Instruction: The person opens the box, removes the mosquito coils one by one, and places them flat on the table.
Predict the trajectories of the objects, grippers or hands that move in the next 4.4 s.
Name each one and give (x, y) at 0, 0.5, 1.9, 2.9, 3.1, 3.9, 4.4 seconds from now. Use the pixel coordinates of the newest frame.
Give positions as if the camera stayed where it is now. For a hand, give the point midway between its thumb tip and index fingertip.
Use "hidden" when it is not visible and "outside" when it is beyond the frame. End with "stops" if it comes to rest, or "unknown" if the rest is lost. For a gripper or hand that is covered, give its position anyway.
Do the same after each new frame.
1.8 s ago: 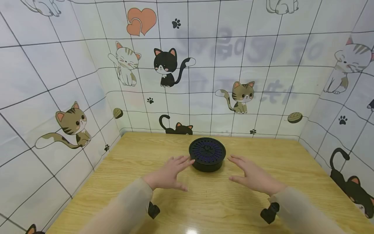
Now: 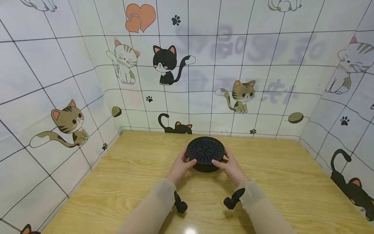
round black mosquito coil box: (206, 157) (206, 158) (207, 171) stops
black slotted round lid: (206, 150) (206, 151) (207, 164) stops
right hand: (221, 153) (220, 154) (223, 168) (226, 171) stops

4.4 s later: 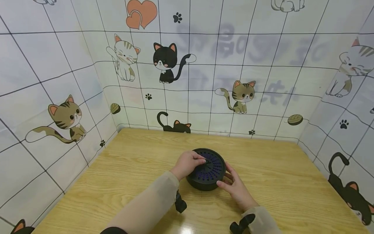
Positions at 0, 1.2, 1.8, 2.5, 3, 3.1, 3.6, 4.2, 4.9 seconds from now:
black slotted round lid: (206, 165) (166, 158) (153, 161) (151, 162) stops
left hand: (208, 162) (166, 154) (154, 157) (151, 158) (160, 149) (168, 151) (190, 163) (192, 168) (193, 169)

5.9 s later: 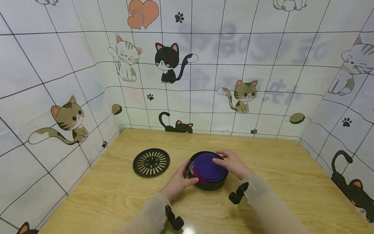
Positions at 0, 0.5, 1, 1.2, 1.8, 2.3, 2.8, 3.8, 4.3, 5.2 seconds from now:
purple mosquito coil: (210, 166) (210, 167) (208, 168) (208, 168) (209, 167) (208, 166) (209, 166) (212, 165) (224, 156) (237, 153)
right hand: (217, 155) (214, 158) (214, 159) (213, 159) (214, 157) (215, 156) (217, 156) (220, 158) (233, 151) (249, 152)

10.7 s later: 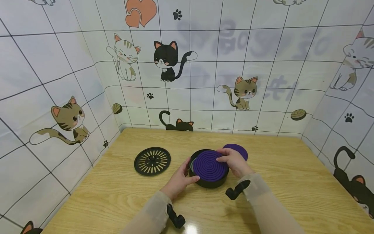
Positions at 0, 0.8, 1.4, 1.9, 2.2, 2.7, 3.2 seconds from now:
purple mosquito coil: (210, 165) (210, 165) (211, 165) (211, 163) (215, 159) (234, 150) (251, 149)
right hand: (219, 155) (218, 155) (218, 155) (220, 155) (224, 152) (245, 146) (263, 148)

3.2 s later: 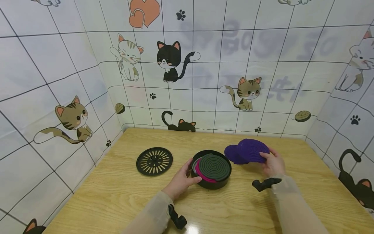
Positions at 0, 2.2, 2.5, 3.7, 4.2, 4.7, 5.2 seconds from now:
purple mosquito coil: (254, 151) (265, 160) stops
right hand: (266, 149) (276, 168) (279, 155) (220, 153) stops

